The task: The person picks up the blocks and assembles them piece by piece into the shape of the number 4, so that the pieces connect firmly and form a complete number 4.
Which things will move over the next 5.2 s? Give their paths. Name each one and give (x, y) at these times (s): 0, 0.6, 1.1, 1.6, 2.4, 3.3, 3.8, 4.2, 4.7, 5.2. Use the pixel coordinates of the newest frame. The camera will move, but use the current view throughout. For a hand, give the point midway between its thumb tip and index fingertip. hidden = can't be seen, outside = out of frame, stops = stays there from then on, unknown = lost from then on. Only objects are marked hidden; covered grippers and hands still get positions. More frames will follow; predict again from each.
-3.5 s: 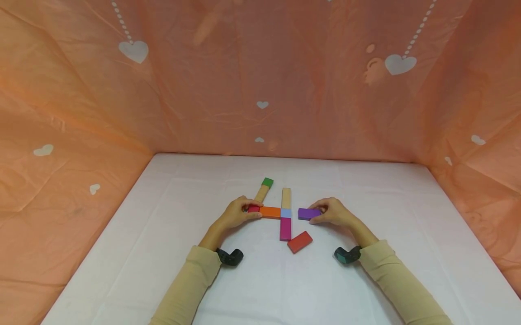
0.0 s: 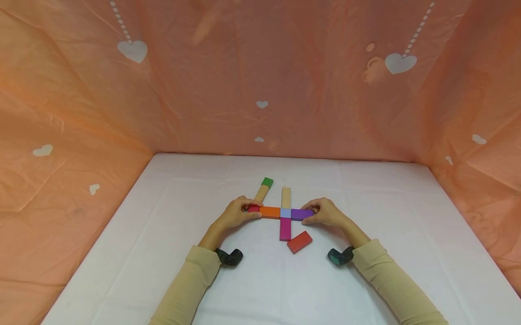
red rectangular block: (300, 242) (300, 242) (300, 242) (300, 242) (300, 242) (299, 242) (298, 245) (298, 247) (297, 251) (295, 254)
right hand: (299, 217) (299, 217) (300, 216) (303, 221) (300, 233) (300, 241) (299, 243) (299, 247) (298, 250) (297, 256)

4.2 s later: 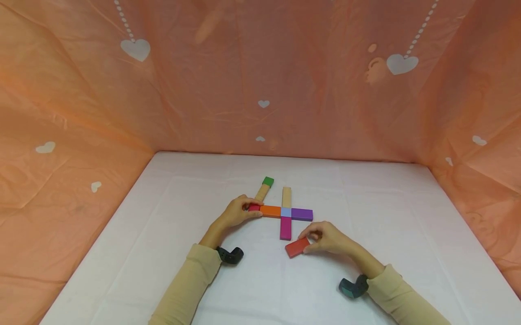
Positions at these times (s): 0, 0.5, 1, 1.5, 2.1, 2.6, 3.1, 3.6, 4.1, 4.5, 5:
red rectangular block: (298, 246) (297, 250) (295, 253) (295, 253) stops
right hand: (299, 246) (298, 249) (297, 255) (304, 255) (302, 257) (294, 255) (293, 256) stops

